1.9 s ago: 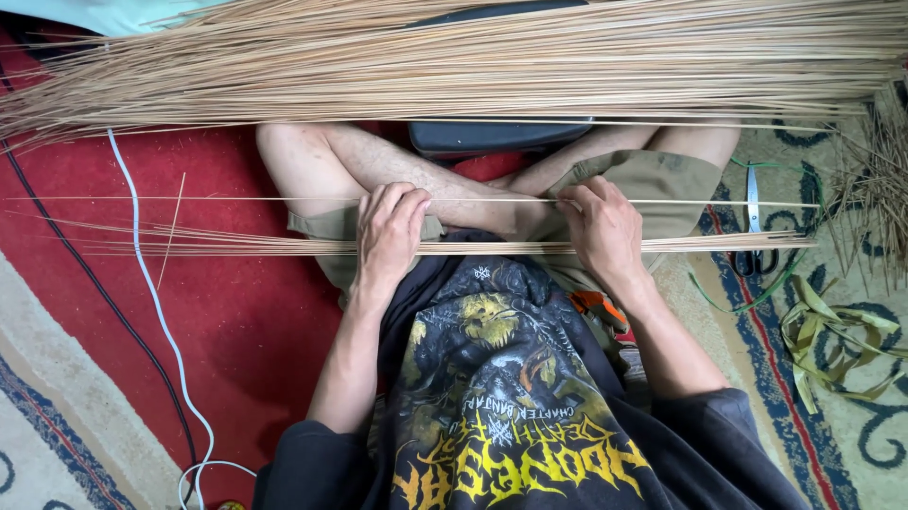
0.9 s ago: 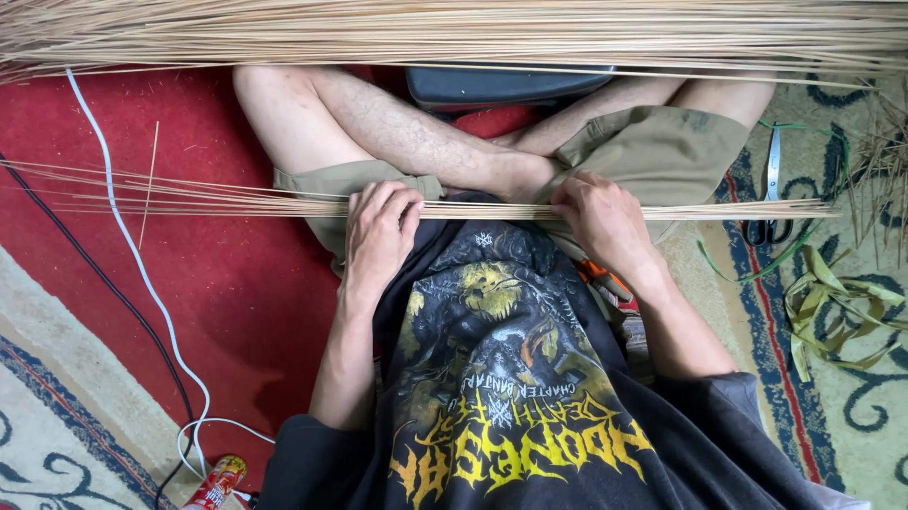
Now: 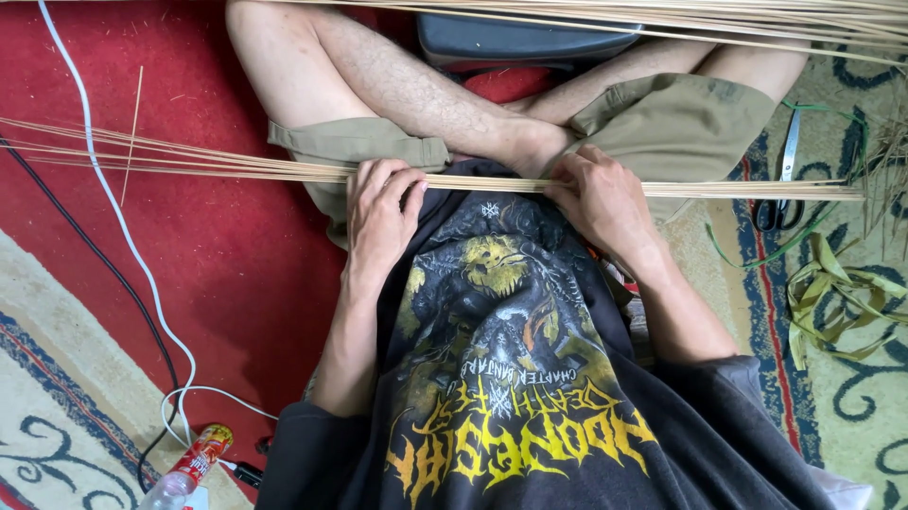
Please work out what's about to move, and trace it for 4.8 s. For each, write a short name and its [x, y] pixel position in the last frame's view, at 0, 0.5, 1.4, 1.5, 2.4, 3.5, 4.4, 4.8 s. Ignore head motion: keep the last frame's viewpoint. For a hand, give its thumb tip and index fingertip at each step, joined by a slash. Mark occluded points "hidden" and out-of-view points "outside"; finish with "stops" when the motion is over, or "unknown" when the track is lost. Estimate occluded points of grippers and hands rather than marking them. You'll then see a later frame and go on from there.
small bundle of thin sticks: [465, 183] [463, 204] stops
single thin stick: hidden hidden [501, 49] [499, 52] [487, 62] [454, 109] [431, 155] [426, 173]
left hand: [425, 181]/[424, 178] [450, 166]/[441, 159] [466, 59]/[469, 51] [463, 61]/[467, 53] [462, 58]/[462, 57] [439, 111]/[442, 106] [457, 162]/[457, 152] [471, 178]/[473, 174]
right hand: [552, 193]/[561, 181] [562, 161]/[574, 153] [597, 62]/[600, 58] [595, 62]/[599, 57] [591, 69]/[601, 69] [571, 112]/[573, 108] [545, 161]/[550, 154] [537, 182]/[542, 175]

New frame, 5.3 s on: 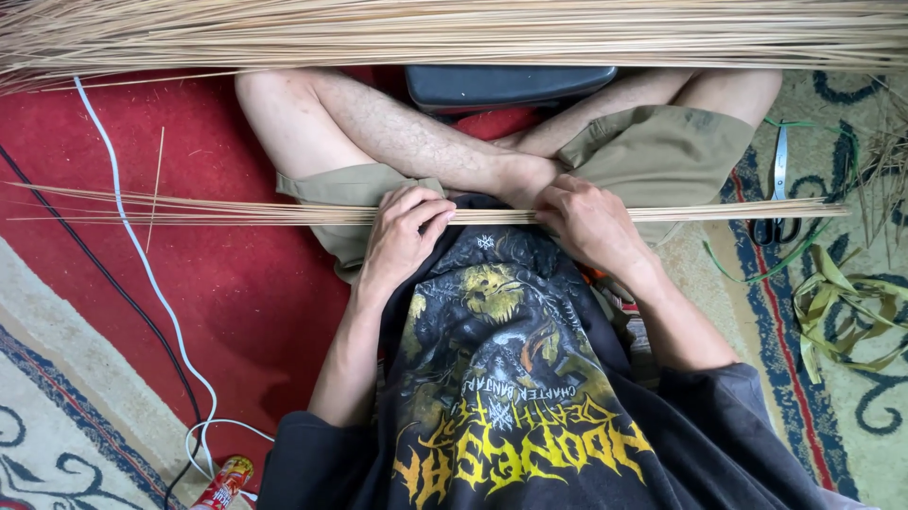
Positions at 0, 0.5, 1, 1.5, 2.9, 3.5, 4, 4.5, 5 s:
single thin stick: hidden hidden hidden hidden hidden [467, 59] [456, 88] [451, 112] [463, 139]
left hand: [453, 212]/[455, 210] [457, 229]/[457, 218] [460, 220]/[456, 208] [447, 166]/[443, 160] [464, 57]/[463, 54] [466, 61]/[461, 56] [454, 92]/[453, 86] [452, 116]/[456, 111] [462, 141]/[471, 137]
right hand: [540, 220]/[546, 213] [534, 226]/[540, 218] [530, 226]/[533, 209] [539, 182]/[540, 150] [564, 55]/[566, 51] [564, 65]/[568, 63] [557, 91]/[561, 89] [544, 120]/[554, 111] [507, 148]/[520, 131]

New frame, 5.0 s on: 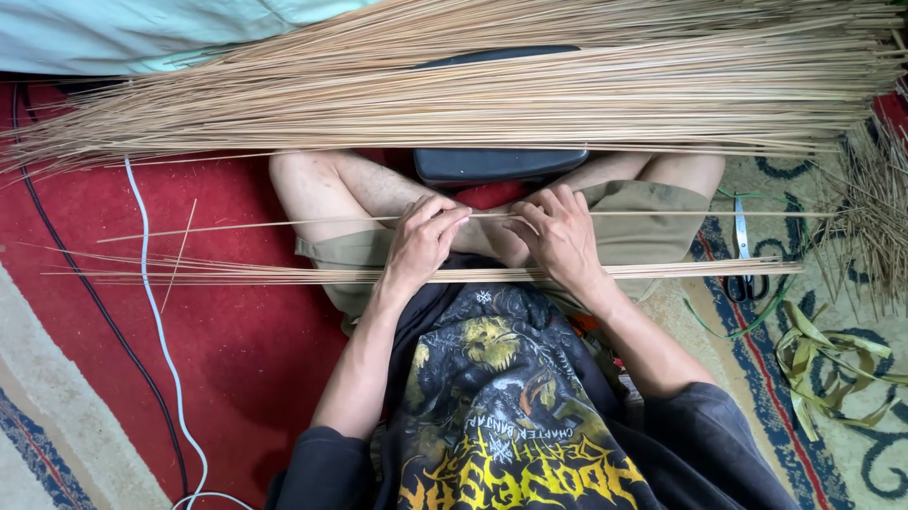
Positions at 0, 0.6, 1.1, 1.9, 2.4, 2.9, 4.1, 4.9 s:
small bundle of thin sticks: [451, 275] [451, 275] [451, 275] [467, 271] [472, 272] [470, 274] [453, 256] [453, 256]
single thin stick: [465, 215] [459, 229] [461, 238] hidden hidden hidden hidden hidden
left hand: [465, 217]/[472, 213] [461, 231]/[464, 227] [483, 236]/[491, 236] [466, 264]/[468, 262] [466, 277]/[467, 270] [471, 281]/[469, 262] [460, 149]/[461, 143] [463, 138]/[465, 136]
right hand: [504, 224]/[515, 210] [533, 218]/[535, 223] [519, 242]/[520, 239] [517, 273]/[519, 265] [515, 280]/[517, 270] [515, 275]/[518, 262] [551, 152]/[555, 140] [550, 135]/[555, 137]

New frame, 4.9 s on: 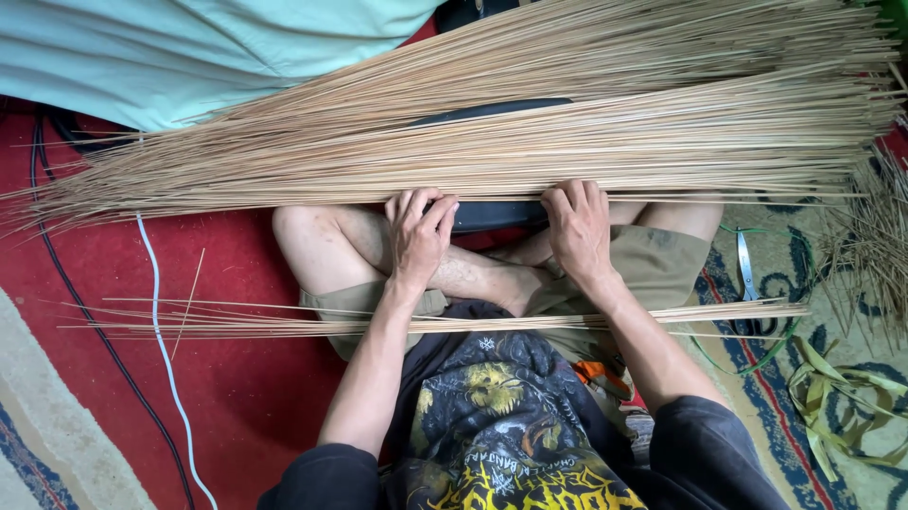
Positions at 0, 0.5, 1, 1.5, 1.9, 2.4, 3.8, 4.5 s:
small bundle of thin sticks: [454, 324] [454, 324] [454, 324] [454, 324] [454, 324] [454, 324] [460, 300] [451, 288]
single thin stick: hidden hidden [453, 203] [454, 207] [455, 223] [449, 240] hidden hidden
left hand: [456, 202]/[457, 201] [456, 201]/[455, 195] [455, 203]/[454, 197] [456, 209]/[455, 203] [454, 222]/[452, 218] [452, 240]/[451, 234] [446, 308]/[449, 303] [427, 234]/[413, 196]
right hand: [540, 197]/[546, 199] [535, 197]/[542, 197] [534, 200]/[541, 201] [536, 205]/[540, 205] [537, 220]/[540, 220] [533, 239]/[539, 237] [523, 311]/[523, 299] [560, 233]/[567, 199]

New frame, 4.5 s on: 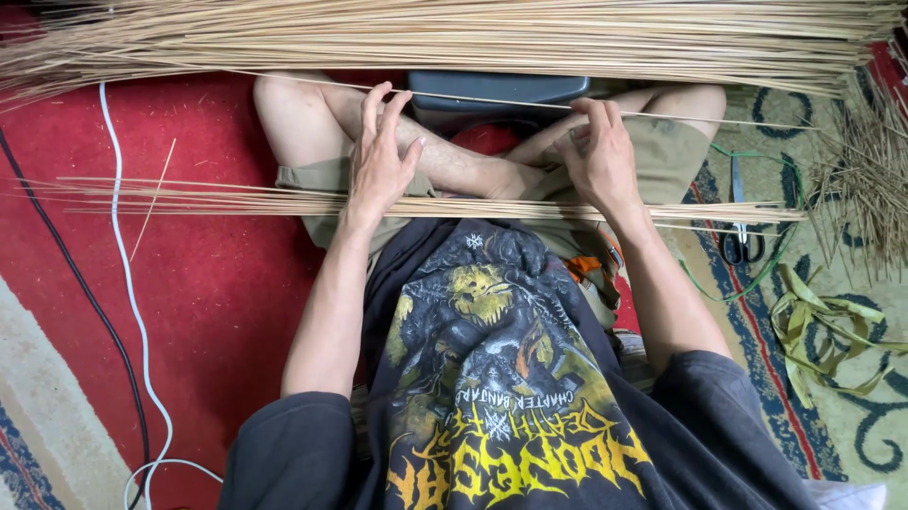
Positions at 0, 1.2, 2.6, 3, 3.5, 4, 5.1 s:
small bundle of thin sticks: [440, 207] [440, 207] [440, 207] [442, 209] [442, 221] [445, 221] [443, 234]
single thin stick: [504, 102] [512, 138] [510, 220] [515, 236] hidden hidden hidden
left hand: [420, 143]/[408, 95] [415, 153]/[406, 120] [405, 210]/[401, 200] [395, 213]/[393, 211] [395, 225]/[393, 224] [399, 215]/[395, 216] [412, 95]/[413, 56]
right hand: [562, 144]/[573, 104] [567, 170]/[588, 136] [559, 227]/[563, 210] [550, 233]/[553, 230] [538, 241]/[546, 220] [541, 224]/[548, 199] [601, 99]/[604, 84]

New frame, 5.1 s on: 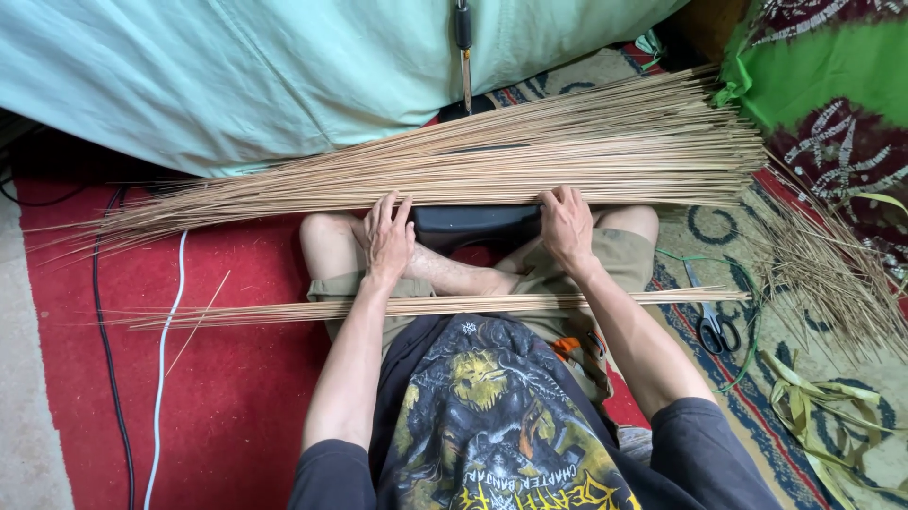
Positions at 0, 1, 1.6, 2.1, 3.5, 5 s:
single thin stick: hidden hidden [456, 241] [451, 270] hidden hidden
left hand: [411, 223]/[411, 197] [409, 234]/[417, 214] [413, 243]/[411, 239] [408, 277]/[410, 272] [414, 308]/[414, 308] [415, 225]/[426, 215]
right hand: [543, 210]/[542, 199] [534, 208]/[538, 210] [539, 236]/[543, 236] [543, 264]/[544, 263] [537, 293]/[537, 292] [538, 218]/[542, 213]

